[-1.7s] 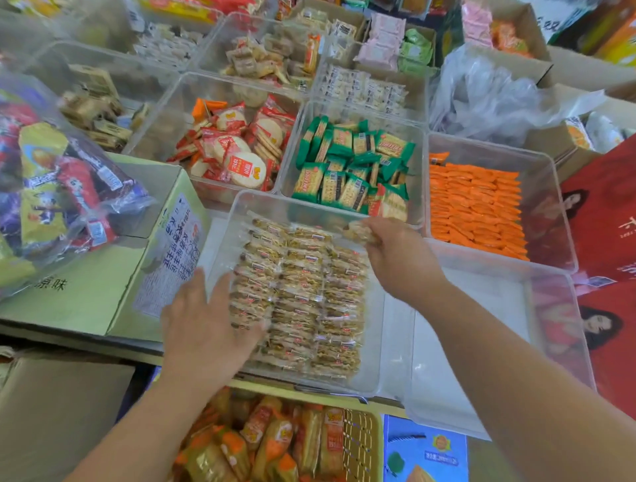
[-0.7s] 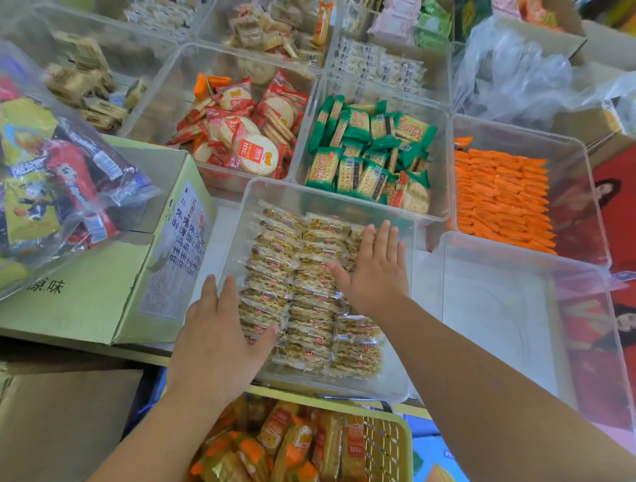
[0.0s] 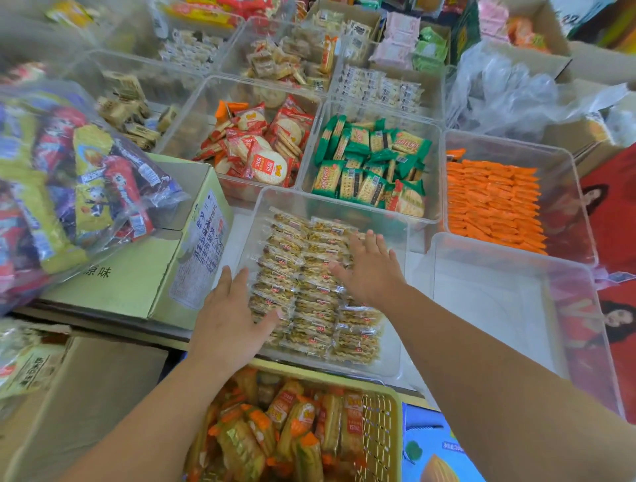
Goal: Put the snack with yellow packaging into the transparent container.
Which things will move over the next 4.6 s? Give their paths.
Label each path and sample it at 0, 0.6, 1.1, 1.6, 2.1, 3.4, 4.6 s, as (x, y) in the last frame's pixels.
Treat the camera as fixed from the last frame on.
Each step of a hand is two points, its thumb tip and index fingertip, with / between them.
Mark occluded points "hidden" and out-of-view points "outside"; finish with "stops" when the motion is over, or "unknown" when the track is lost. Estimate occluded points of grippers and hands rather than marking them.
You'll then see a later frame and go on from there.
yellow cracker packet: hidden hidden outside (10, 431) outside outside outside
left hand: (281, 306)/(243, 262) outside outside (57, 433)/(69, 388) outside/(24, 476) outside outside/(172, 440)
right hand: (331, 259)/(354, 232) outside/(46, 450) outside outside outside outside outside

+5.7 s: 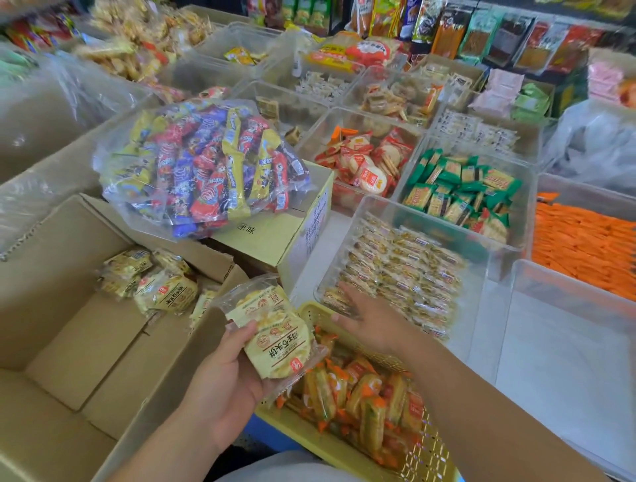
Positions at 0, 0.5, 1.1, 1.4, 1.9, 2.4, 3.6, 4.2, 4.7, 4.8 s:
yellow cracker packet: (277, 340) (289, 342) (350, 290) (353, 279) hidden hidden hidden hidden hidden hidden
yellow cracker packet: (248, 303) (253, 309) (286, 325) (276, 327) (274, 326) (334, 319) (338, 285) hidden hidden hidden
left hand: (261, 324)/(275, 307) (276, 323)/(288, 315) (272, 315)/(290, 316) (261, 317)/(279, 315) (259, 320)/(277, 315) (325, 300)/(336, 299) (327, 289)/(317, 280) (252, 324)/(248, 308) (161, 299)/(135, 281) (169, 297)/(144, 280)
right hand: (331, 315)/(337, 281) (306, 400)/(313, 316) (372, 298)/(364, 277) (362, 267)/(359, 278) (334, 290)/(345, 265) (335, 365)/(330, 319) (346, 275)/(346, 264) (275, 294)/(286, 262) (171, 335)/(187, 316) (171, 335)/(186, 317)

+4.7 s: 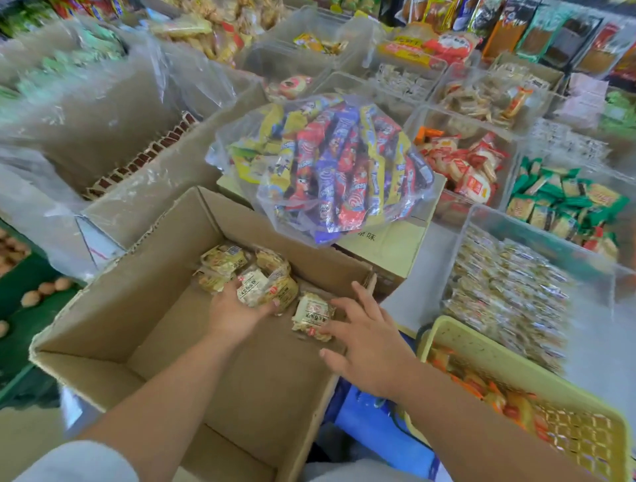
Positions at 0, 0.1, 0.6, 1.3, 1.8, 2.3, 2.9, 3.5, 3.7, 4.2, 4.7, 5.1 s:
yellow cracker packet: (281, 291) (281, 291) (290, 290) (303, 317) (318, 324) (281, 314) (433, 356) (551, 349) (556, 305) (481, 284) (471, 286) hidden
yellow cracker packet: (253, 286) (253, 283) (262, 281) (285, 300) (305, 307) (281, 297) (366, 329) (496, 345) (471, 329) (436, 324) (439, 328) (492, 334)
yellow cracker packet: (313, 315) (313, 315) (313, 315) hidden hidden (263, 320) (371, 304) (484, 321) hidden hidden hidden hidden
left hand: (277, 303)/(243, 281) (279, 301)/(245, 279) (289, 292)/(242, 275) (293, 321)/(287, 309) (316, 323)/(313, 314) (275, 302)/(275, 288) (408, 362)/(392, 323) (522, 352)/(502, 328) (467, 319)/(466, 311) (428, 315)/(416, 300) (430, 317)/(420, 303) (478, 318)/(479, 321)
right hand: (320, 348)/(319, 326) (321, 349)/(318, 327) (321, 347)/(315, 324) (319, 345)/(314, 323) (321, 346)/(316, 324) (320, 338)/(317, 314) (441, 384)/(441, 341) (530, 364)/(543, 327) (559, 323)/(564, 297) (491, 283)/(476, 271) (473, 285)/(467, 268) (513, 376)/(491, 313)

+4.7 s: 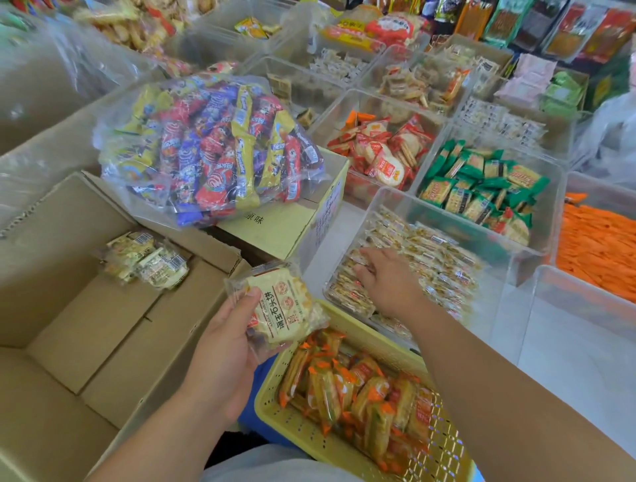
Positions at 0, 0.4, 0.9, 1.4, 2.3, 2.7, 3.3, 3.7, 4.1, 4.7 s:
yellow cracker packet: (279, 306) (308, 308) (397, 243) (367, 249) hidden hidden hidden hidden hidden hidden
yellow cracker packet: hidden hidden (306, 305) (293, 302) (395, 270) (386, 232) hidden hidden hidden hidden
yellow cracker packet: (129, 247) (129, 247) (129, 247) (129, 247) (129, 247) (129, 247) (129, 247) (129, 247) (139, 240) (162, 256)
yellow cracker packet: (118, 268) (118, 268) (118, 268) (118, 268) (118, 268) (118, 268) (118, 268) (118, 268) (133, 276) (155, 288)
left hand: (256, 294)/(269, 282) (287, 292)/(307, 296) (286, 296)/(311, 292) (276, 303)/(293, 296) (356, 295)/(343, 266) (358, 305)/(332, 266) (269, 310)/(269, 283) (125, 277)/(104, 268) (152, 248)/(119, 239) (164, 267)/(146, 256)
right hand: (359, 265)/(362, 249) (300, 349)/(316, 287) (396, 259)/(395, 229) (369, 254)/(365, 237) (417, 283)/(410, 263) (396, 228)/(392, 237) (295, 257)/(305, 233) (171, 326)/(194, 312) (163, 324)/(183, 308) (163, 319)/(182, 305)

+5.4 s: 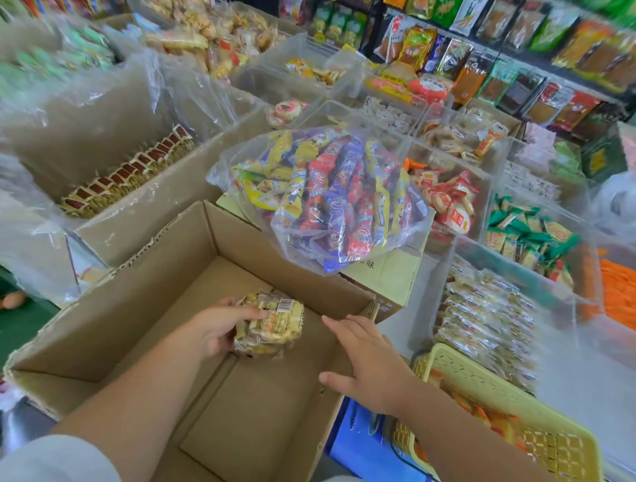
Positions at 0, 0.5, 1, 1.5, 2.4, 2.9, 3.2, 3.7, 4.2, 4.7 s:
yellow cracker packet: (263, 340) (353, 358) (546, 394) (560, 382) (475, 275) (495, 277) (495, 277) (495, 277) (495, 277) hidden
yellow cracker packet: (271, 317) (347, 380) (463, 386) (492, 375) (469, 335) (497, 344) (545, 347) (541, 366) (532, 313) (465, 267)
yellow cracker packet: (250, 344) (335, 403) (453, 422) (466, 409) (449, 373) (462, 390) (456, 404) (490, 425) (463, 378) (438, 359)
left hand: (270, 318)/(247, 300) (337, 327)/(352, 326) (473, 384)/(451, 362) (497, 364)/(482, 346) (463, 330)/(436, 315) (491, 334)/(470, 335) (464, 325)/(480, 361) (545, 350)/(508, 343) (499, 315)/(485, 336) (456, 322)/(449, 321)
right hand: (317, 374)/(321, 313) (379, 390)/(359, 337) (564, 389)/(542, 346) (553, 426)/(553, 370) (472, 277)/(475, 276) (516, 357)/(504, 320) (563, 365)/(554, 357) (574, 375)/(566, 345) (557, 326)/(548, 310) (481, 265)/(474, 267)

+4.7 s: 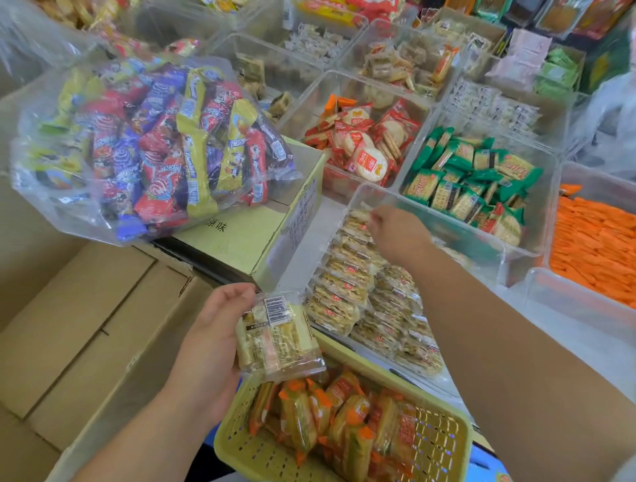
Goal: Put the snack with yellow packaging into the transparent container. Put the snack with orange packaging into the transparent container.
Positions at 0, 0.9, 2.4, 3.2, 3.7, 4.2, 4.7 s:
yellow cracker packet: (362, 221) (387, 238) hidden hidden hidden hidden hidden
yellow cracker packet: (277, 336) (339, 315) (376, 212) stops
bunch of orange snack packets: hidden (303, 412) (303, 412) (326, 414) (320, 416) (310, 433) (418, 451)
bunch of orange snack packets: hidden (353, 432) (353, 432) (357, 430) (374, 434) outside outside
left hand: (255, 294)/(261, 291) (325, 323)/(327, 320) (318, 315)/(297, 275) (329, 451)/(330, 379) (312, 440)/(314, 411) (302, 415)/(293, 396) (424, 451)/(423, 440)
right hand: (373, 217)/(372, 221) (376, 337)/(361, 329) (375, 221)/(382, 199) (338, 457)/(373, 398) (344, 446)/(373, 409) outside/(418, 469) outside

